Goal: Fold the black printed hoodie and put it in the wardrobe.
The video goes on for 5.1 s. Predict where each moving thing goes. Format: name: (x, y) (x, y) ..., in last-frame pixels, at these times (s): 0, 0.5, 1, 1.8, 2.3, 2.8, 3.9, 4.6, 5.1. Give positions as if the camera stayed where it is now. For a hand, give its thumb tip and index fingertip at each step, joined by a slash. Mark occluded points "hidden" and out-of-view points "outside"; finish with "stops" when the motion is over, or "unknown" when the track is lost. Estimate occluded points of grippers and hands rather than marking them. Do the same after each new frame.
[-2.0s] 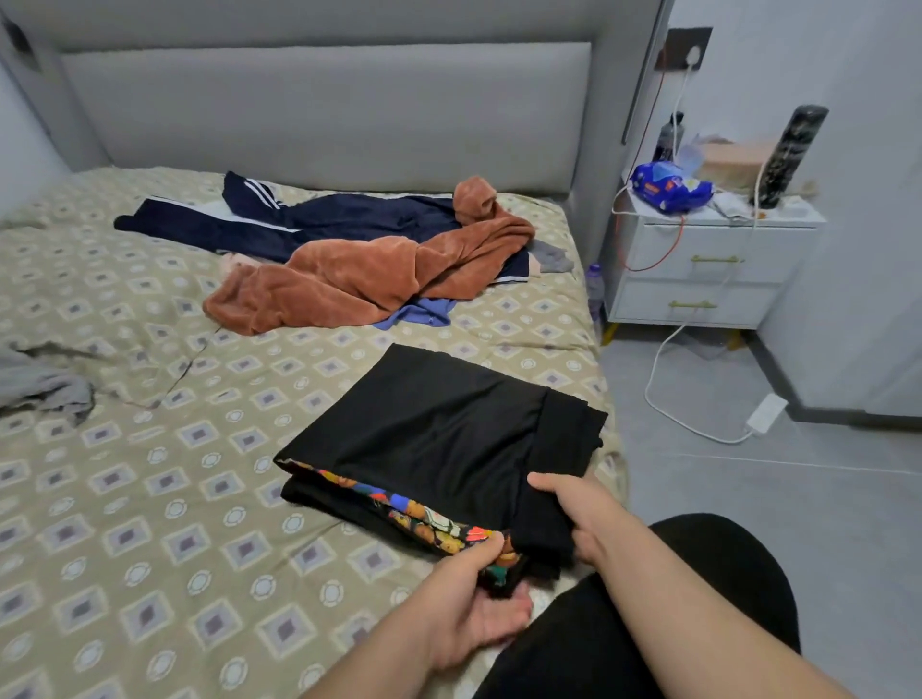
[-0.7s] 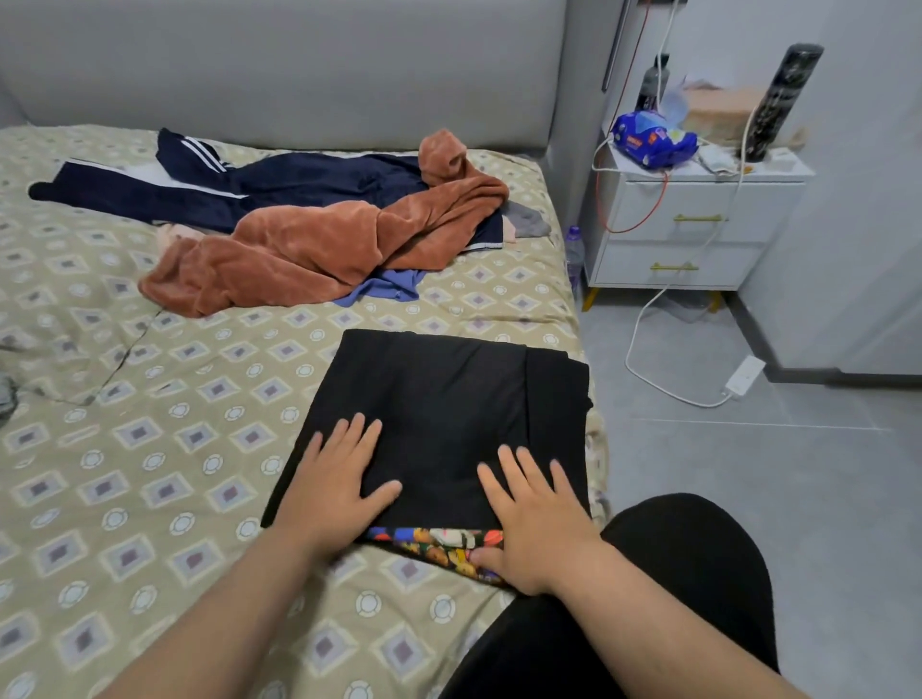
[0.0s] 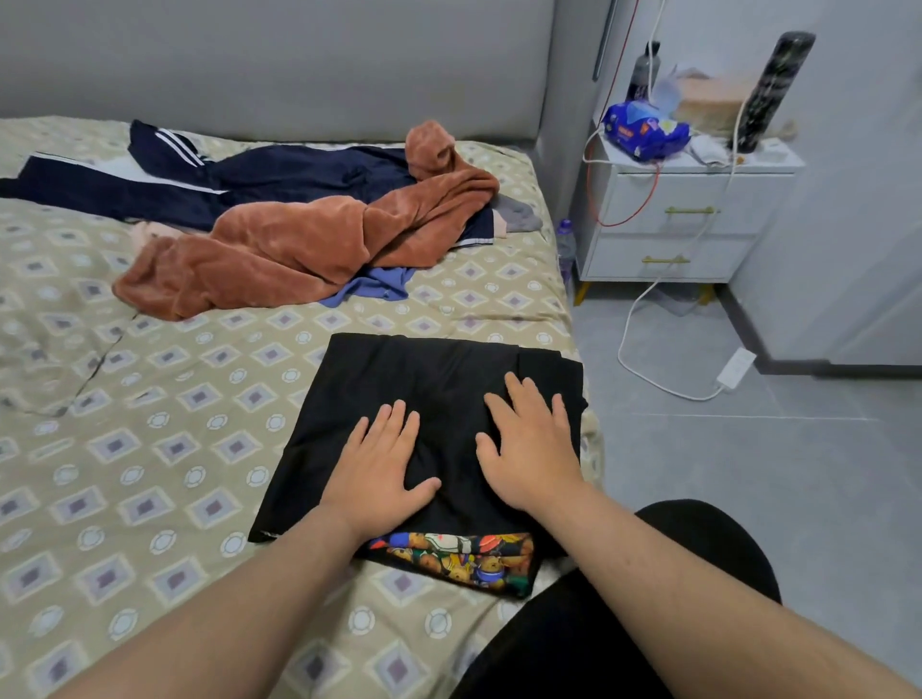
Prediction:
black printed hoodie: (435, 447) (434, 443) (437, 443) (425, 475) (497, 400) (902, 292) hidden hidden hidden
left hand: (436, 475)/(414, 407) (440, 468)/(414, 406) (420, 443)/(392, 398) (338, 494)/(341, 511) (388, 388)/(394, 355) (765, 268)/(753, 229) unknown
right hand: (479, 430)/(486, 388) (471, 406)/(486, 366) (495, 433)/(512, 391) (515, 467)/(522, 461) (629, 417)/(629, 382) outside unknown

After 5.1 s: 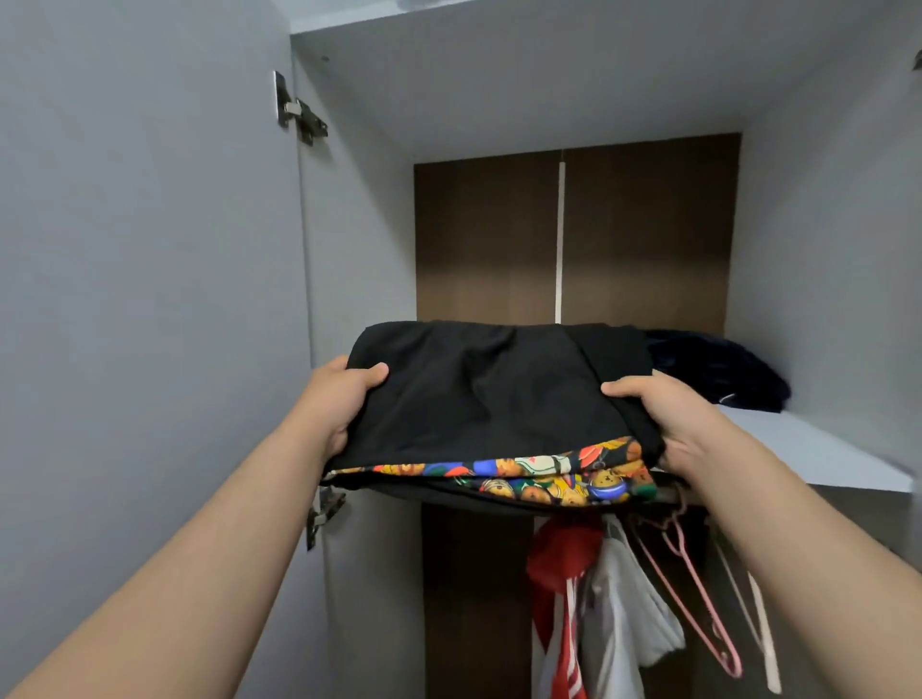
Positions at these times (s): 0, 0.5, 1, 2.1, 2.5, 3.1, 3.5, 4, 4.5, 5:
black printed hoodie: (497, 411) (492, 411) (489, 408) (474, 395) (469, 390) (472, 384) (472, 383) (468, 377) stops
left hand: (386, 371)/(389, 366) (406, 392)/(402, 396) (483, 390)/(461, 373) (465, 392)/(449, 377) (441, 370)/(423, 364) (448, 371)/(431, 368) (450, 368)/(432, 368) (430, 374)/(435, 373) (439, 393)/(444, 397) (402, 421)/(420, 406)
right hand: (602, 396)/(593, 382) (573, 405)/(574, 393) (490, 395)/(514, 375) (490, 391)/(503, 374) (495, 374)/(518, 366) (496, 370)/(517, 362) (495, 369)/(517, 363) (512, 361)/(514, 373) (532, 385)/(521, 380) (551, 408)/(534, 390)

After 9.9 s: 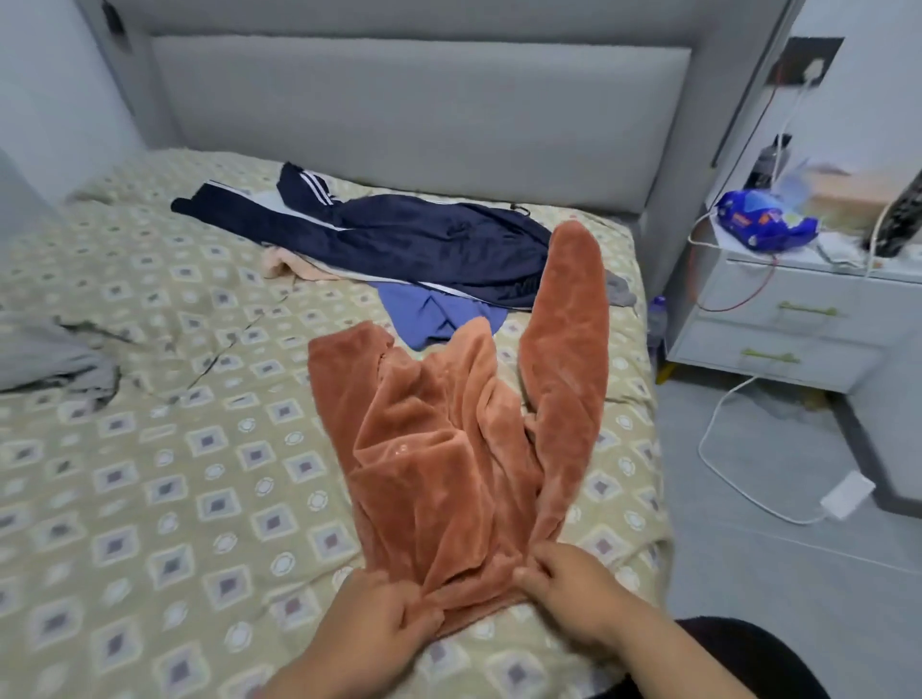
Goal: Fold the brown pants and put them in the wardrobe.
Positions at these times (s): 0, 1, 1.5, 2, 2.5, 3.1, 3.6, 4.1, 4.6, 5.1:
brown fleece pants: (454, 468) (453, 479) (455, 485) (469, 517) (479, 540) (479, 546) (485, 564) (520, 490) (503, 24) hidden
left hand: (441, 613)/(410, 616) (418, 414)/(436, 379) (409, 427)/(458, 394) (463, 366)/(515, 420) (475, 527)/(542, 450) (465, 489)/(539, 481) (483, 505)/(526, 478) (407, 445)/(403, 437) outside unknown
right hand: (512, 569)/(537, 585) (528, 507)/(524, 479) (519, 373)/(503, 355) (529, 480)/(509, 432) (609, 516)/(589, 459) (601, 526)/(613, 529) (583, 514)/(588, 496) (751, 269)/(763, 241) unknown

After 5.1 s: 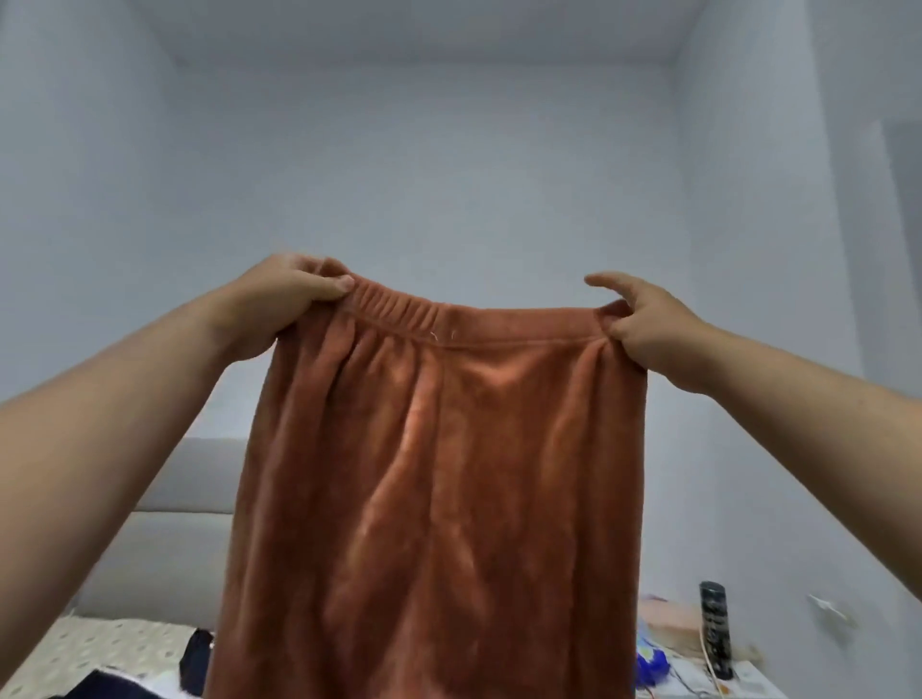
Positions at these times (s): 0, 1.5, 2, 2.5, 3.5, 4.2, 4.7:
brown fleece pants: (439, 519) (493, 579) (489, 601) (493, 611) (546, 657) (554, 653) (477, 648)
left hand: (356, 290)/(361, 299) (379, 434)/(408, 414) (459, 407)/(489, 412) (437, 405)/(475, 414) (494, 503)/(504, 519) (533, 524)/(515, 508) (487, 499)/(459, 483)
right hand: (606, 320)/(575, 290) (625, 451)/(603, 442) (516, 511)/(508, 505) (519, 554)/(494, 538) (577, 534)/(567, 532) (555, 543)/(550, 527) (560, 652)/(526, 555)

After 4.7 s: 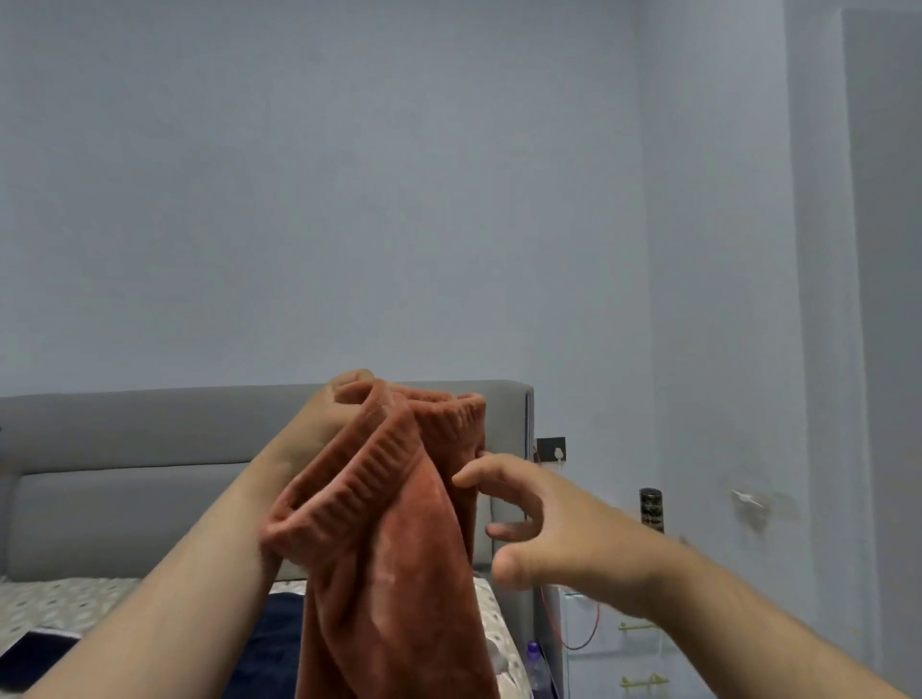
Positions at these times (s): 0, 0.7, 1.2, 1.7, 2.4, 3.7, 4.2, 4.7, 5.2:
brown fleece pants: (396, 576) (443, 576) (491, 580) (476, 570) (469, 513) (387, 598) outside outside outside
left hand: (405, 419)/(375, 405) (401, 451)/(380, 423) (419, 482)/(439, 467) (411, 445)/(382, 432) (404, 330)/(420, 322) (342, 403)/(367, 421) (390, 684)/(393, 698) (409, 689)/(411, 689) outside/(423, 690)
right hand: (476, 575)/(444, 475) (492, 492)/(483, 464) (514, 442)/(503, 421) (502, 419)/(511, 424) (492, 294)/(483, 315) (436, 410)/(434, 432) (449, 684)/(451, 685) outside/(456, 694) outside

